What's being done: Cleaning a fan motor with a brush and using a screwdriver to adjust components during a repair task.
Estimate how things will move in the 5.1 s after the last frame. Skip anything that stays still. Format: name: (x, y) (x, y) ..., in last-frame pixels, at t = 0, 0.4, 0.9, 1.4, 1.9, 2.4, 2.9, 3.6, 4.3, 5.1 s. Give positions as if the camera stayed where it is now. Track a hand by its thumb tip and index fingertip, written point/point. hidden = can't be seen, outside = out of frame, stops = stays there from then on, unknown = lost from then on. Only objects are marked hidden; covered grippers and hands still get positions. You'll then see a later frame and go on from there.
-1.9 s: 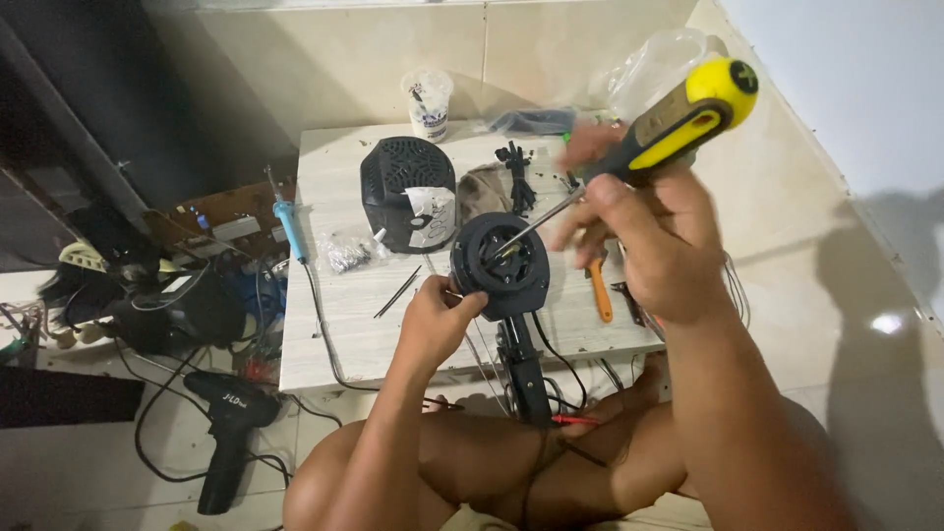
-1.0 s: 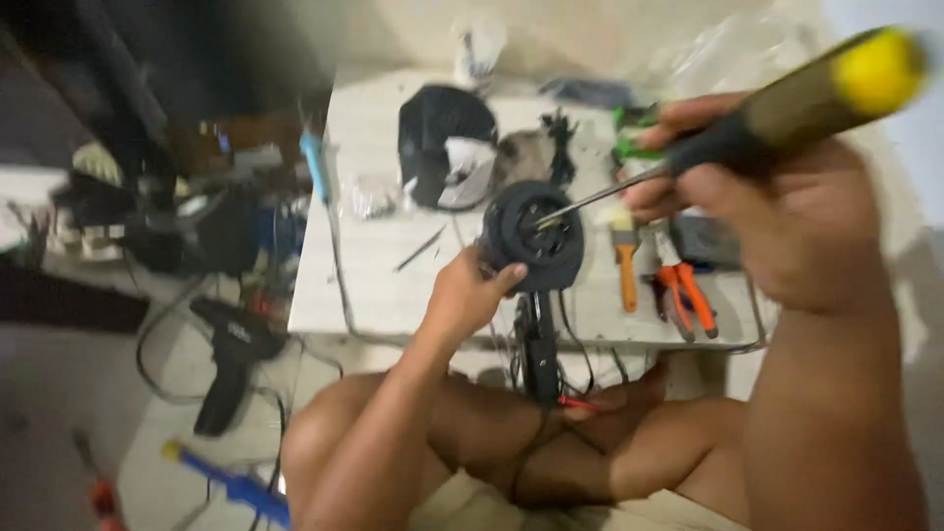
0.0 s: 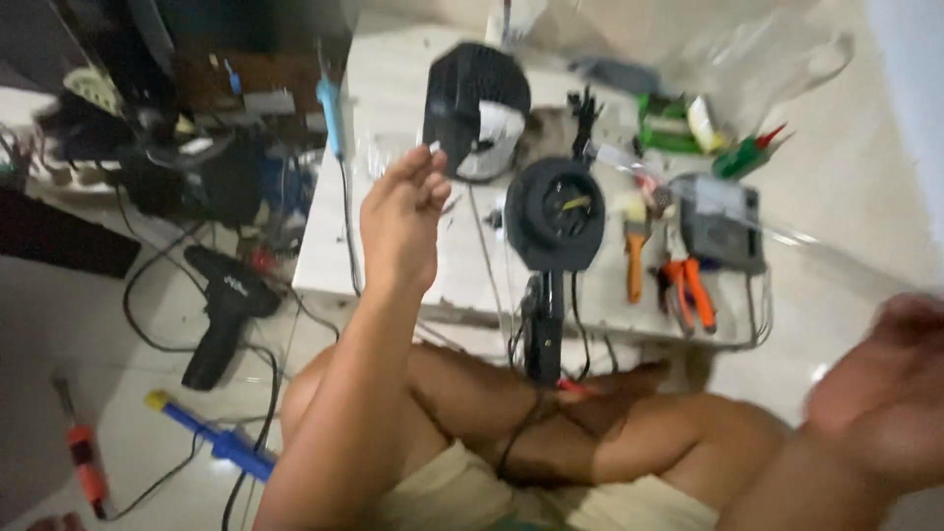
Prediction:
long screwdriver with yellow and black handle: (802, 272) (818, 300) (778, 322) (836, 370) outside (846, 191) (940, 208) outside outside outside
black fan motor with neck bracket: (555, 221) (555, 221) (555, 221) (555, 221) (562, 230) (566, 223) (574, 222) (585, 223) stops
small metal screw: hidden (520, 201) (516, 198) (549, 237) (666, 229) hidden hidden hidden (620, 170) (594, 204)
left hand: (430, 181)/(431, 154) (482, 176)/(481, 167) (498, 189)/(495, 178) (542, 225)/(532, 208) (555, 247)/(525, 193) (558, 263)/(541, 195) (577, 247)/(547, 195) (603, 214)/(602, 205) (616, 182)/(613, 169) (583, 207)/(597, 198)

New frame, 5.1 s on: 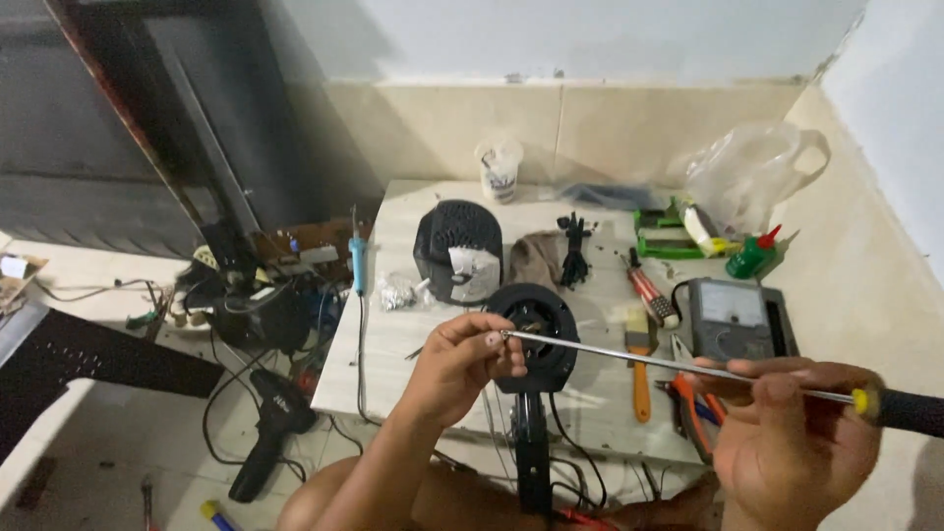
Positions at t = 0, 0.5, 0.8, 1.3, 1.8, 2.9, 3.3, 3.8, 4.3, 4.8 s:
long screwdriver with yellow and black handle: (826, 395) (841, 410) (843, 370) (788, 354) (679, 308) (683, 194) (665, 268) (654, 270) (665, 287) (669, 262)
small metal screw: (504, 335) (515, 345) (525, 338) (550, 325) hidden hidden hidden hidden hidden hidden
left hand: (496, 338)/(505, 329) (505, 347)/(516, 340) (515, 342)/(527, 330) (495, 317)/(491, 289) (497, 334)/(490, 293) unknown
right hand: (780, 381)/(813, 376) (784, 392)/(829, 391) (755, 378)/(780, 338) (690, 345)/(710, 329) (598, 311)/(608, 305) (626, 248)/(619, 247) (608, 282)/(613, 281) (610, 277)/(608, 274) (612, 279)/(614, 289) (667, 273)/(674, 224)

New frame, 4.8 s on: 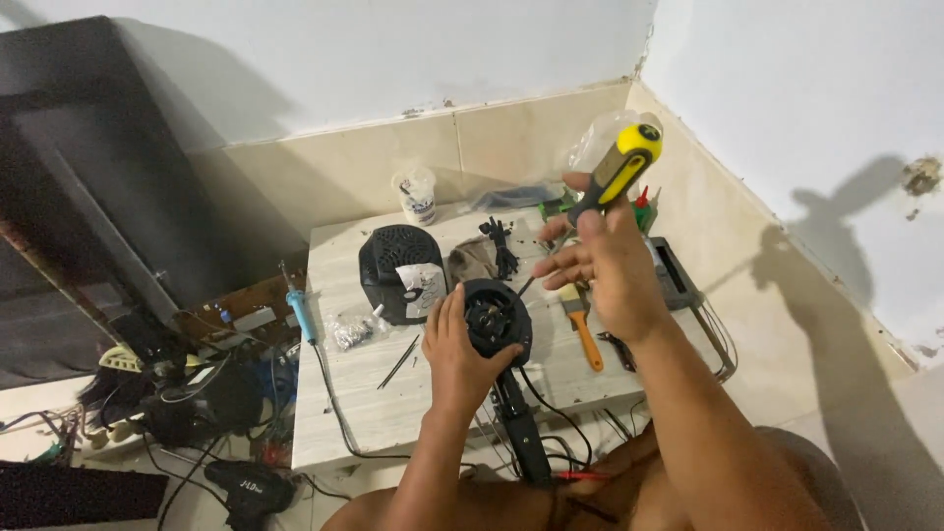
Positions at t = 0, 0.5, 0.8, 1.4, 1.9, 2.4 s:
long screwdriver with yellow and black handle: (580, 214) (557, 226) (570, 228) (619, 318) (558, 324) (537, 321)
black fan motor with neck bracket: (494, 326) (492, 330) (489, 328) (491, 323) (465, 317) (475, 318)
left hand: (521, 345)/(459, 283) (513, 344)/(458, 287) (512, 344)/(456, 288) (513, 339)/(460, 285) (479, 337)/(433, 280) (487, 345)/(445, 284)
right hand: (581, 219)/(574, 190) (566, 223)/(553, 200) (560, 232)/(571, 210) (609, 333)/(610, 312) (579, 336)/(574, 336) (512, 386)/(514, 357)

